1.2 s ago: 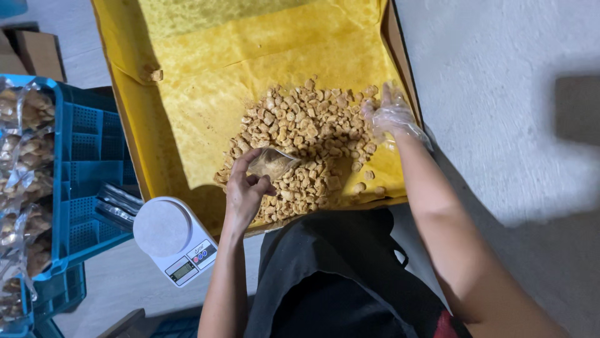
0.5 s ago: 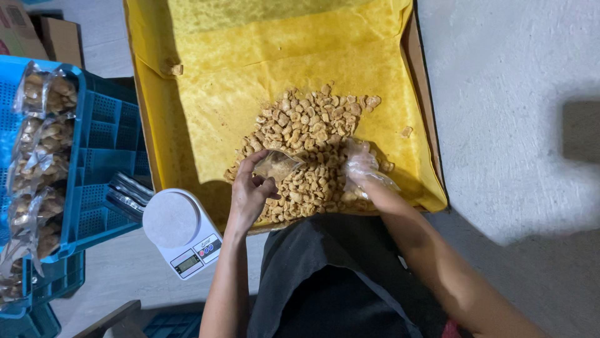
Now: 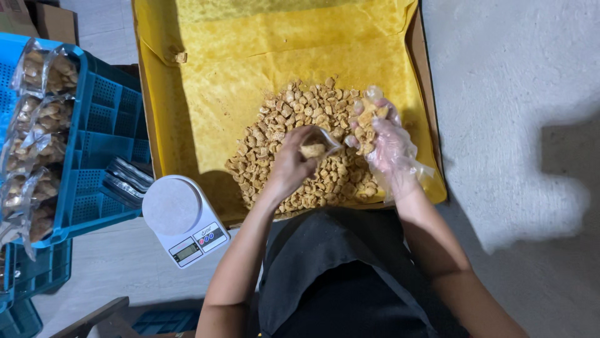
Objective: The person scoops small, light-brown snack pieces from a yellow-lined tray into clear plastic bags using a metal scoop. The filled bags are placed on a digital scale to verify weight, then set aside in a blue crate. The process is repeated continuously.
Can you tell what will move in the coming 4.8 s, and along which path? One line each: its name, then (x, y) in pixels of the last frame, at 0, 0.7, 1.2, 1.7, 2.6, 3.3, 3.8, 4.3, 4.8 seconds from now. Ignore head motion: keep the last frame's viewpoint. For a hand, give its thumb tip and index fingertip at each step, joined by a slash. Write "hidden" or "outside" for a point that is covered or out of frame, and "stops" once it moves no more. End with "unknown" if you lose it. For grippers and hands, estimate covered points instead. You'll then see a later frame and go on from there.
clear plastic snack bag: (317, 146) (342, 143) (322, 146) (272, 149) (314, 145) (297, 147) (275, 152) (291, 165) (318, 138)
handful of snack pieces: (367, 125) (357, 135) hidden hidden hidden hidden hidden hidden hidden
left hand: (314, 164)/(314, 128) (340, 158)/(338, 121) (319, 151)/(320, 128) (259, 165)/(263, 132) (314, 159)/(312, 126) (287, 154)/(294, 131) (266, 165)/(269, 136) (280, 178)/(286, 142) (314, 155)/(314, 122)
right hand: (378, 123)/(376, 107) (389, 111)/(367, 113) (399, 121)/(401, 113) (342, 191)/(347, 167) (358, 119)/(354, 106) (371, 171)/(374, 151) (346, 205)/(354, 186) (359, 168)/(355, 156) (342, 105)/(333, 96)

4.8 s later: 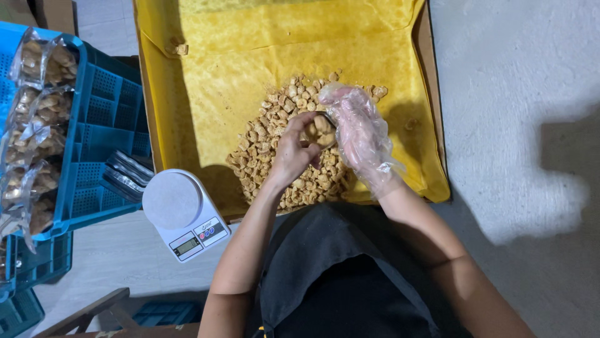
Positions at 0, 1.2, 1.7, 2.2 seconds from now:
clear plastic snack bag: (320, 131) (288, 141) (307, 128) (298, 144)
left hand: (316, 149)/(316, 115) (276, 163)/(279, 129) (302, 149)/(301, 118) (290, 149)/(292, 125)
right hand: (346, 98)/(337, 89) (374, 120)/(369, 106) (334, 95)/(334, 76) (376, 101)/(383, 89)

